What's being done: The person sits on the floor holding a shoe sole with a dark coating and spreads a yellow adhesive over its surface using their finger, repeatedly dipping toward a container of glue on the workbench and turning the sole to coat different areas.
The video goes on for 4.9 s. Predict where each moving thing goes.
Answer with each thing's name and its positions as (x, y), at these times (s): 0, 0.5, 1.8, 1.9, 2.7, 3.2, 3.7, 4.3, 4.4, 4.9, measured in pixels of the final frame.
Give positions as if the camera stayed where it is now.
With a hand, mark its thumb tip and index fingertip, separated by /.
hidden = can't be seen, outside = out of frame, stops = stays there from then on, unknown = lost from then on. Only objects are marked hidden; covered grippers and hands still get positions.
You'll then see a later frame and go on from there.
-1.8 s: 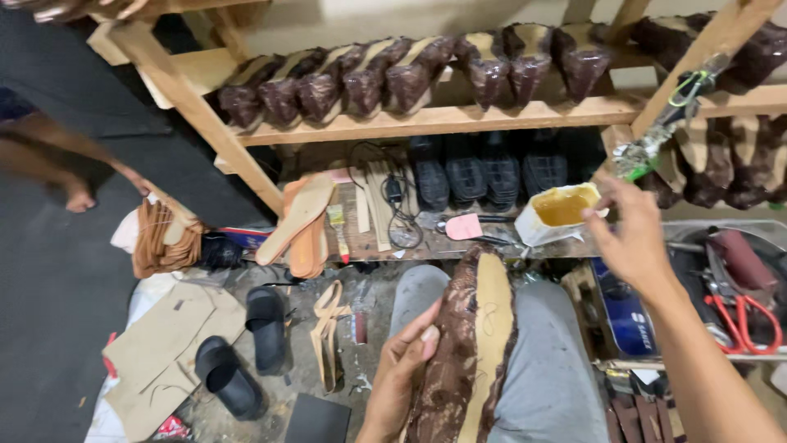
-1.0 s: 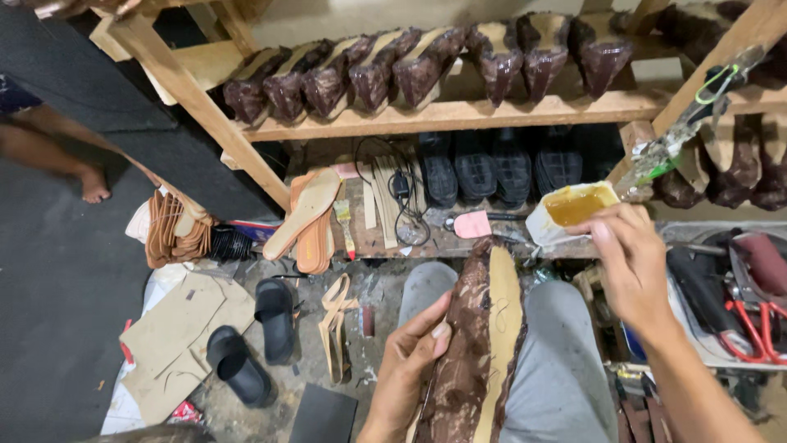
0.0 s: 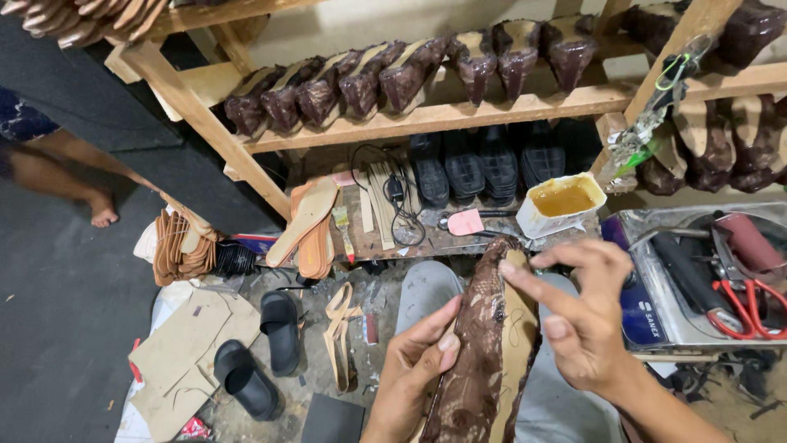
brown shoe with tan sole: (489, 347) (488, 347) (484, 350) (484, 356) (499, 358) (494, 357) (491, 360) (493, 363) (494, 362) (469, 353)
left hand: (450, 347)/(460, 302) (450, 342)/(459, 302) (449, 338)/(466, 298) (451, 344)/(466, 302) (462, 337)/(477, 303) (458, 331)/(471, 300) (457, 335)/(469, 304) (458, 339)/(471, 309) (456, 338)/(471, 308) (424, 352)/(451, 321)
right hand: (552, 328)/(513, 279) (556, 352)/(510, 306) (540, 360)/(510, 309) (550, 364)/(514, 322) (548, 394)/(520, 343) (538, 378)/(515, 335) (542, 368)/(513, 331) (550, 362)/(514, 327) (552, 349)/(519, 317) (586, 199)/(572, 179)

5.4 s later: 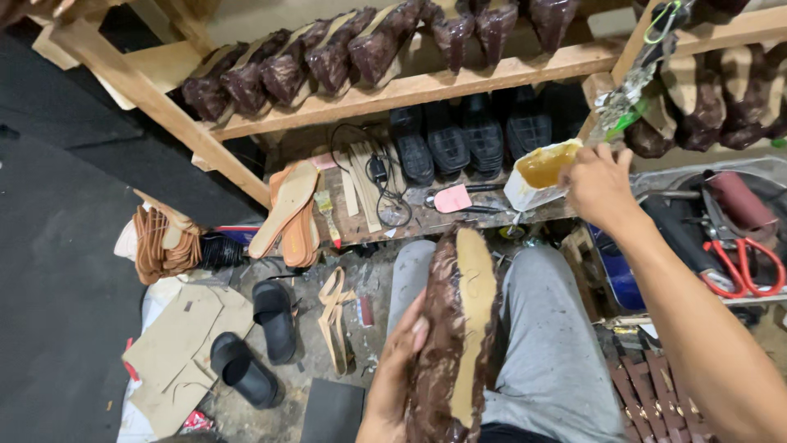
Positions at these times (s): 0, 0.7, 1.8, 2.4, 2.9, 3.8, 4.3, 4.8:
brown shoe with tan sole: (455, 335) (477, 325) (485, 323) (489, 320) (489, 324) (492, 336) (496, 342) (497, 342)
left hand: (423, 327)/(436, 291) (442, 309)/(456, 264) (442, 315)/(459, 261) (450, 315)/(461, 259) (456, 316)/(461, 263) (449, 334)/(468, 283) (450, 348)/(468, 292) (461, 357)/(469, 299)
right hand: (569, 187)/(554, 186) (541, 364)/(497, 314) (539, 388)/(503, 338) (536, 403)/(504, 360) (531, 402)/(505, 361) (547, 347)/(514, 311) (554, 354)/(522, 312) (568, 318)/(532, 284)

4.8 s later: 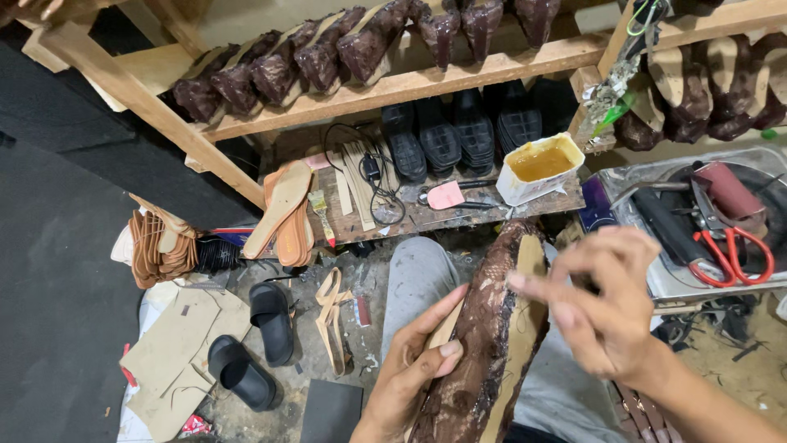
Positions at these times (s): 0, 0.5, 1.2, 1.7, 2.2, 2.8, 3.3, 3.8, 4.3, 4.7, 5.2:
brown shoe with tan sole: (489, 335) (478, 328) (452, 290) (455, 279) (475, 285) (478, 293) (479, 293) (479, 294) (465, 292) (446, 292) (453, 278)
left hand: (454, 350)/(461, 293) (369, 323)/(456, 279) (448, 326)/(418, 279) (465, 316)/(428, 274) (476, 325)/(454, 292) (482, 339)/(456, 300) (484, 341)/(461, 302) (482, 336)/(463, 300) (467, 327)/(446, 294) (450, 327)/(424, 287) (464, 316)/(433, 274)
right hand: (556, 306)/(521, 275) (543, 255)/(535, 194) (570, 179)/(538, 161) (562, 210)/(539, 199) (528, 353)/(494, 284) (546, 368)/(500, 318) (544, 375)/(497, 312) (553, 368)/(502, 315) (555, 369)/(505, 341) (573, 179)/(548, 157) (562, 199)/(534, 194)

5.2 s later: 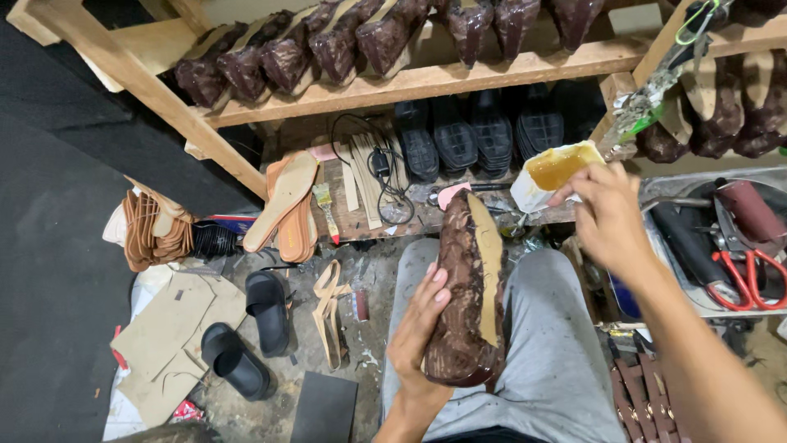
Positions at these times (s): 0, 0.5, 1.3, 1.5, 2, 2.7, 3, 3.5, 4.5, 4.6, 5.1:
brown shoe with tan sole: (467, 292) (488, 297) (496, 305) (494, 305) (494, 306) (498, 312) (503, 315) (504, 322) (513, 355) (513, 355) (510, 363)
left hand: (477, 332)/(448, 287) (490, 336)/(472, 303) (496, 345)/(480, 312) (494, 344)/(478, 310) (495, 344)/(479, 307) (499, 347)/(483, 306) (502, 346)/(489, 306) (505, 353)/(492, 302) (515, 387)/(509, 312) (512, 390)/(510, 313) (519, 403)/(513, 332)
right hand: (581, 211)/(552, 203) (553, 377)/(515, 318) (573, 383)/(525, 331) (579, 388)/(523, 339) (581, 404)/(525, 350) (575, 395)/(524, 341) (586, 406)/(525, 350) (591, 408)/(527, 352) (588, 405)/(534, 347) (587, 405)/(530, 349) (587, 413)/(537, 353)

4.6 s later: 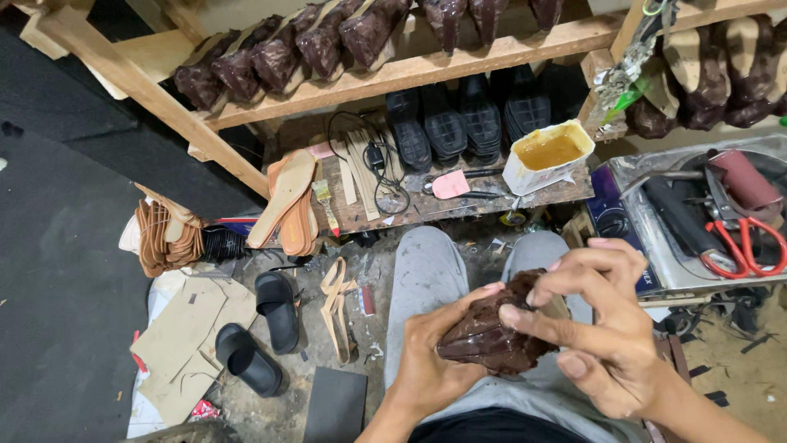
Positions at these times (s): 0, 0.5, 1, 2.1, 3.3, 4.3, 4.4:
brown shoe with tan sole: (502, 325) (500, 333) (499, 338) (446, 323) (475, 323) stops
left hand: (503, 359)/(498, 285) (509, 370)/(501, 303) (516, 384)/(504, 321) (411, 276)/(461, 277) (431, 288)/(446, 255) (431, 283)/(463, 264) (433, 279)/(464, 266)
right hand: (562, 357)/(512, 313) (562, 364)/(518, 315) (547, 370)/(517, 319) (531, 159)/(556, 156) (490, 310)/(480, 249) (493, 308)/(483, 260) (499, 302)/(489, 254)

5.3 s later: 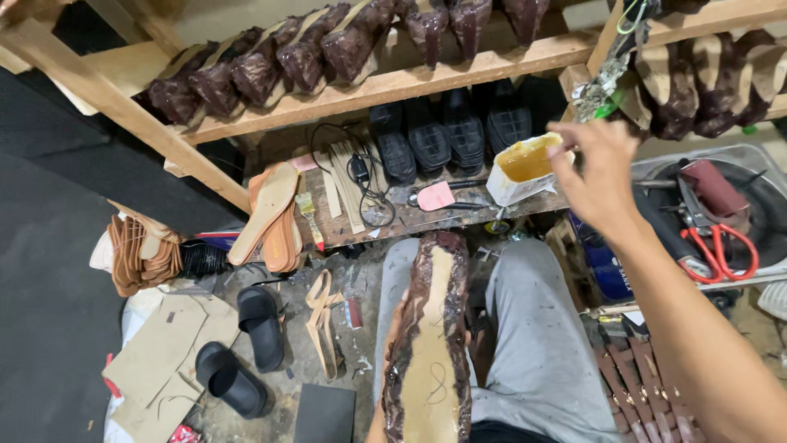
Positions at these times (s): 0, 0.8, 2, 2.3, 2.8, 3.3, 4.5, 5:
brown shoe with tan sole: (429, 342) (459, 338) (462, 352) (464, 344) (458, 339) (436, 334) (471, 328) (489, 332)
left hand: (423, 302)/(442, 281) (428, 299)/(430, 258) (434, 305)/(444, 262) (433, 301)/(446, 259) (428, 301)/(445, 277) (402, 307)/(448, 299) (434, 297)/(452, 260) (453, 294)/(462, 264)
right hand: (552, 153)/(550, 133) (521, 305)/(486, 247) (511, 358)/(488, 293) (511, 353)/(490, 295) (491, 360)/(471, 313) (556, 202)/(539, 182) (506, 363)/(477, 295) (532, 345)/(509, 291)

